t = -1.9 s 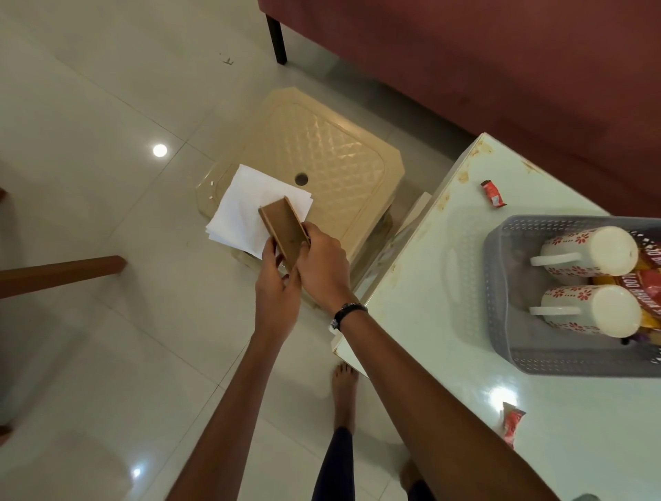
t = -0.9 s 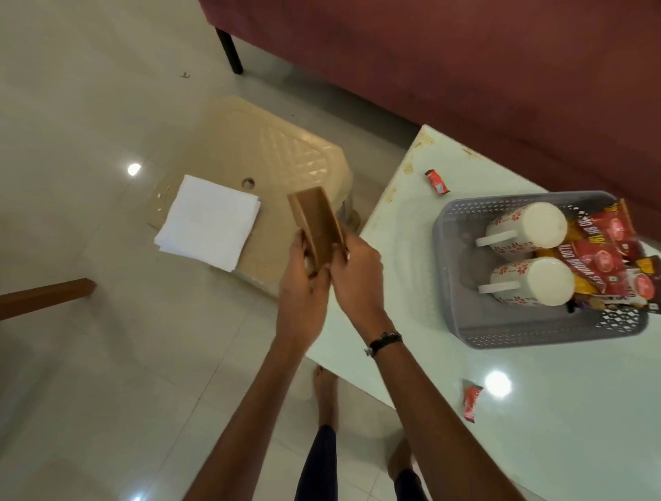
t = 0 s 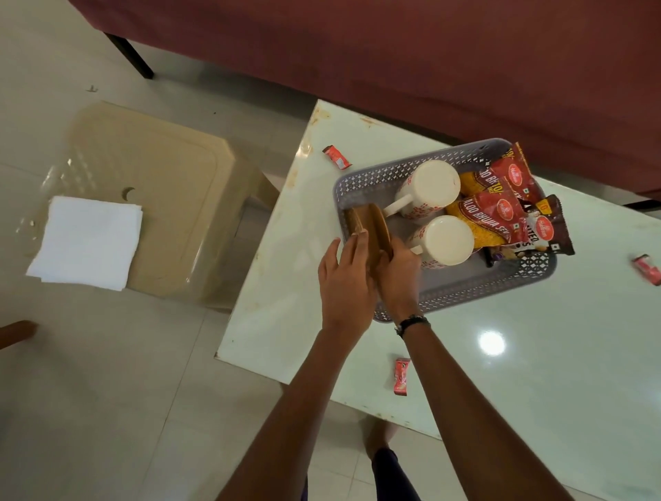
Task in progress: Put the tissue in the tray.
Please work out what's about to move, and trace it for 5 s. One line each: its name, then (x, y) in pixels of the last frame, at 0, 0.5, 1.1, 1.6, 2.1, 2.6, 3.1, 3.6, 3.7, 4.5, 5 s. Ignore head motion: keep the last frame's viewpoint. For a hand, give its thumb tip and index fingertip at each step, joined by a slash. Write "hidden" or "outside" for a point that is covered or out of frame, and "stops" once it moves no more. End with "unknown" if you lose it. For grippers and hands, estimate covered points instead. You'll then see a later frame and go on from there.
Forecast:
wooden tissue holder: (370, 231) (361, 219) (368, 234) stops
stack of white tissues: (88, 243) (88, 243) (88, 243) (83, 237) (102, 230) (251, 210) (382, 230) (374, 218) (375, 219) (370, 222) (370, 222)
left hand: (374, 261)/(362, 234) (299, 259)/(290, 230) (104, 266)/(84, 242) (100, 268)/(84, 249) (98, 232)/(49, 236) (232, 217)/(247, 206) (368, 238)/(359, 235) (376, 227)/(369, 236) (375, 227)/(369, 234) (375, 233)/(369, 240) (371, 237)/(368, 241)
right hand: (381, 246)/(379, 241) (338, 228)/(344, 201) (103, 215)/(106, 191) (108, 232)/(112, 204) (113, 218)/(116, 212) (259, 218)/(269, 197) (402, 227)/(414, 224) (388, 223)/(392, 217) (390, 226)/(395, 225) (386, 244)/(389, 256) (389, 250)/(392, 260)

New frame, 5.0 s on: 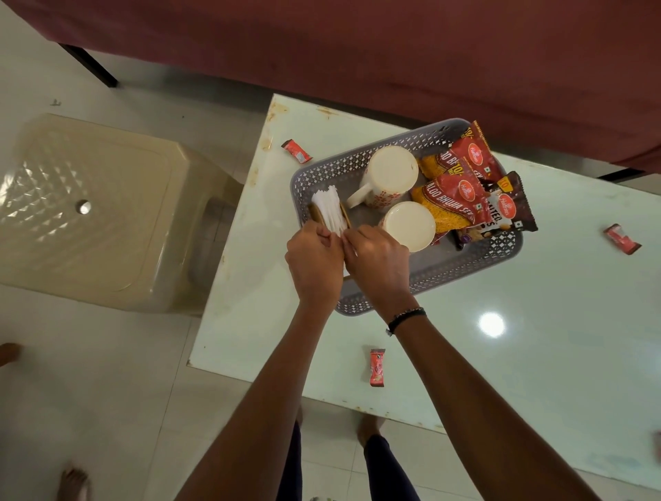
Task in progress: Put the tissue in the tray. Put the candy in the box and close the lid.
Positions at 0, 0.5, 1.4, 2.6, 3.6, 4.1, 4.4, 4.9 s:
stack of white tissues: (330, 215) (478, 274) stops
gray plastic tray with mugs and snacks: (406, 216) (406, 216) (403, 219) (540, 305) (540, 299) (548, 299) stops
left hand: (329, 229)/(327, 234) (317, 223)/(314, 211) (301, 221)/(320, 238) (442, 257)/(458, 285) (433, 248)/(446, 273) (512, 273)/(510, 255) outside outside
right hand: (351, 241)/(353, 251) (475, 166)/(467, 172) (496, 163)/(495, 176) outside/(660, 313) outside/(653, 310) outside outside outside

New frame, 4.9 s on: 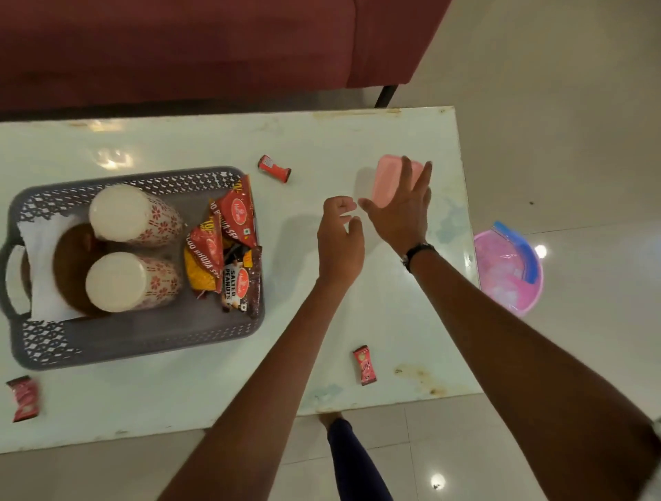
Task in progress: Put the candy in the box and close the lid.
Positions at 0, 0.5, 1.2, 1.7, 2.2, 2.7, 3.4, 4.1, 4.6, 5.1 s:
clear plastic box: (390, 190) (362, 243) (357, 247) (362, 254) (356, 243) (353, 251) stops
pink box lid: (398, 181) (368, 231) (375, 235) (386, 238) (426, 250) (419, 240) stops
red wrapped candy: (274, 168) (274, 168) (274, 168) (274, 168) (274, 168) (274, 168) (274, 168) (299, 188) (366, 246) (357, 256)
red wrapped candy: (365, 365) (365, 365) (365, 365) (365, 365) (365, 365) (365, 365) (365, 365) (365, 365) (366, 366) (340, 239)
left hand: (351, 219)/(351, 201) (346, 224)/(353, 230) (345, 218)/(365, 217) (363, 229)/(372, 228) (350, 224)/(343, 216) (340, 235)/(337, 217) (300, 207)/(284, 193) (303, 235)/(301, 225) (372, 361)/(376, 357) (343, 242)/(349, 255)
right hand: (361, 199)/(407, 159) (339, 249)/(377, 200) (358, 255)/(368, 203) (377, 252)/(386, 207) (439, 254)/(419, 239) (437, 247)/(434, 229) (330, 188)/(326, 167) (307, 193)/(296, 192) (369, 255)/(361, 247) (379, 242)/(375, 222)

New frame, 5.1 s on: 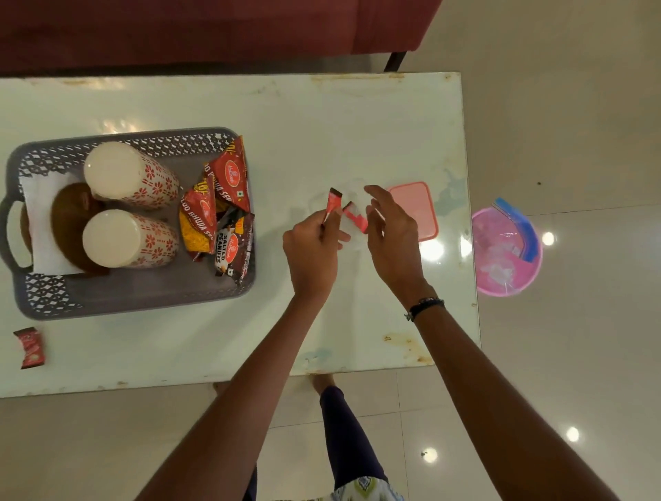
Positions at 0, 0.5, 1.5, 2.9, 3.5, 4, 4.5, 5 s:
red wrapped candy: hidden hidden outside outside (64, 205) (382, 222) (359, 212) (359, 212)
red wrapped candy: (30, 347) (30, 347) (19, 341) outside (56, 212) (342, 203) (348, 203) (348, 203)
left hand: (334, 206)/(341, 220) (314, 221)/(309, 207) (32, 342)/(12, 338) outside (42, 216)/(45, 199) (344, 209)/(351, 200) (325, 226)/(323, 203) (334, 222)/(324, 187)
right hand: (371, 209)/(368, 188) (353, 215)/(349, 192) outside outside (70, 208)/(68, 194) (383, 226)/(383, 220) (390, 204)/(398, 189) (393, 220)/(421, 204)

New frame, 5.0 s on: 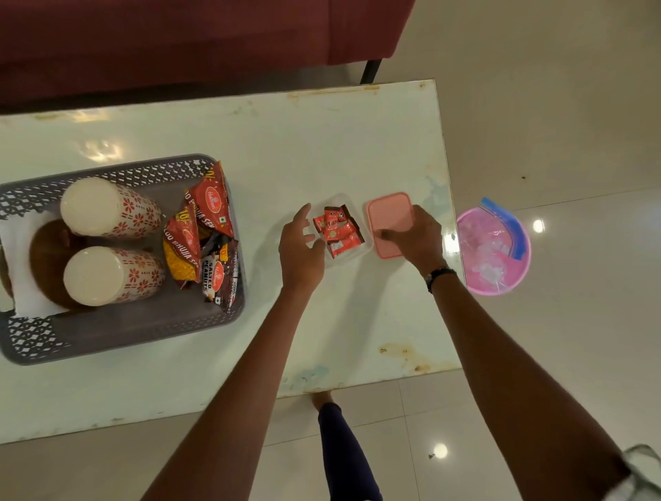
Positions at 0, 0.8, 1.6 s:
clear plastic box: (338, 228) (334, 228) (318, 237)
pink box lid: (391, 224) (336, 217) (317, 228)
left hand: (319, 240)/(307, 205) (312, 222)/(311, 205) (301, 234)/(290, 201)
right hand: (378, 232)/(406, 213) (322, 236)/(338, 205) (325, 240)/(337, 210)

